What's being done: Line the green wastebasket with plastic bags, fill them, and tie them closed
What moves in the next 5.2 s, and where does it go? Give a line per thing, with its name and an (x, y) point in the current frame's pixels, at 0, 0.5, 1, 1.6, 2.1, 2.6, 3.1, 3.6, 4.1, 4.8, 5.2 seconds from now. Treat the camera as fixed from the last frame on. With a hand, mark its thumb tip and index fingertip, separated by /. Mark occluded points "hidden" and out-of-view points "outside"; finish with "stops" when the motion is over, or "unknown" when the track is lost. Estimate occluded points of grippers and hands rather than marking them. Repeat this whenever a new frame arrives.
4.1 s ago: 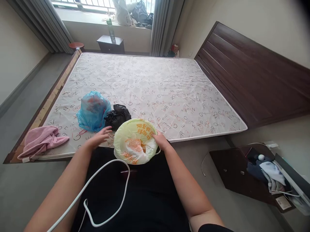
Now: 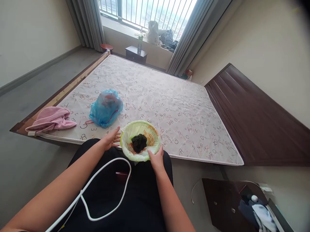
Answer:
white plastic bag with orange print: (140, 142) (138, 152) (139, 156) (145, 146) (143, 139) (147, 132) (156, 143) (157, 142) (158, 142) (157, 145) (159, 145)
green wastebasket: (140, 141) (138, 152) (134, 157) (163, 138) stops
crumpled black plastic bag: (139, 142) (139, 145) (138, 145) (145, 146) (143, 139) (145, 131) (150, 138) (154, 139) (153, 137) (156, 142) hidden
left hand: (121, 126)/(123, 133) (126, 134)/(122, 133) (130, 120)/(126, 122) (124, 142)/(122, 144) (105, 117)/(106, 113) (107, 108)/(108, 104) (149, 117)/(146, 127) (148, 133)/(149, 129) (151, 127)/(152, 120) (154, 138)/(154, 137) (155, 140)/(152, 140)
right hand: (150, 150)/(159, 143) (156, 154)/(158, 145) (153, 154)/(152, 142) (160, 142)/(163, 136) (167, 135)/(167, 130) (189, 127)/(190, 126) (148, 128)/(149, 117) (156, 120)/(158, 121) (158, 121)/(157, 118) (160, 127)/(157, 125) (156, 128)/(153, 123)

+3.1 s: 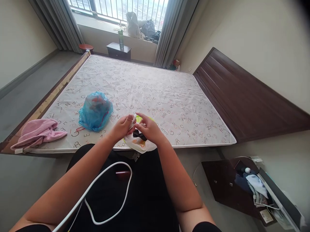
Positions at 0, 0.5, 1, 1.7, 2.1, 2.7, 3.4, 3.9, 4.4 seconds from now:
white plastic bag with orange print: (141, 138) (143, 137) (144, 136) (145, 140) (146, 139) (140, 130) (139, 138) (141, 139) (143, 133)
crumpled black plastic bag: (139, 135) (144, 134) (143, 132) (148, 137) hidden hidden hidden hidden hidden
left hand: (134, 113)/(134, 124) (136, 129)/(138, 125) (140, 124)/(140, 116) (144, 133)/(145, 132) (146, 135)/(143, 136) (139, 129)/(137, 129) (136, 136)/(140, 133) (138, 138)/(140, 136) (131, 147)/(136, 147)
right hand: (136, 125)/(136, 114) (143, 115)/(146, 117) (145, 116)/(143, 114) (149, 122)/(146, 120) (146, 124)/(142, 119) (139, 137)/(135, 138) (138, 134)/(133, 129) (138, 126)/(135, 131) (163, 111)/(163, 116)

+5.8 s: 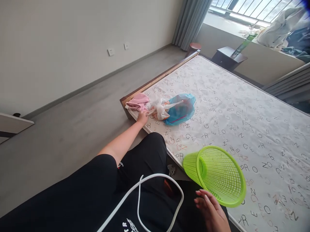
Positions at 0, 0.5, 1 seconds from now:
pink towel: (139, 102) (165, 95) (259, 70)
right hand: (204, 195)/(202, 191) (202, 200)/(201, 197) (215, 205)/(208, 200)

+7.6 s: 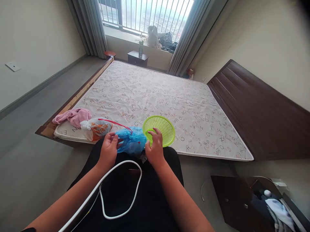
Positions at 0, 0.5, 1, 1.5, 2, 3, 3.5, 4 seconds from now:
blue drawstring trash bag: (131, 141) (134, 145) (139, 149) (136, 150) (134, 150) (142, 153) (132, 147) (131, 149)
left hand: (117, 134)/(116, 135) (123, 137)/(120, 134) (132, 143)/(132, 143) (131, 144)/(131, 145) (129, 146)/(125, 146) unknown
right hand: (148, 139)/(146, 133) (146, 140)/(142, 137) (154, 139)/(152, 135) (147, 140)/(146, 140) (145, 152)/(145, 150) (171, 132)/(165, 131) (172, 130)/(167, 130) (168, 121)/(167, 124)

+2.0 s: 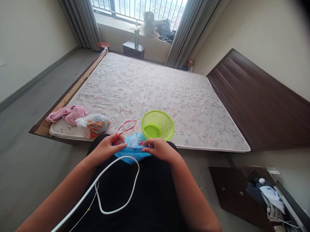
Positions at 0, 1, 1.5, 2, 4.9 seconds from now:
blue drawstring trash bag: (132, 148) (140, 151) (129, 145) (129, 147) (149, 126)
right hand: (143, 149)/(144, 147) (170, 128)/(164, 127) (171, 126)/(166, 126) (167, 116)/(166, 119) (180, 138)/(180, 136)

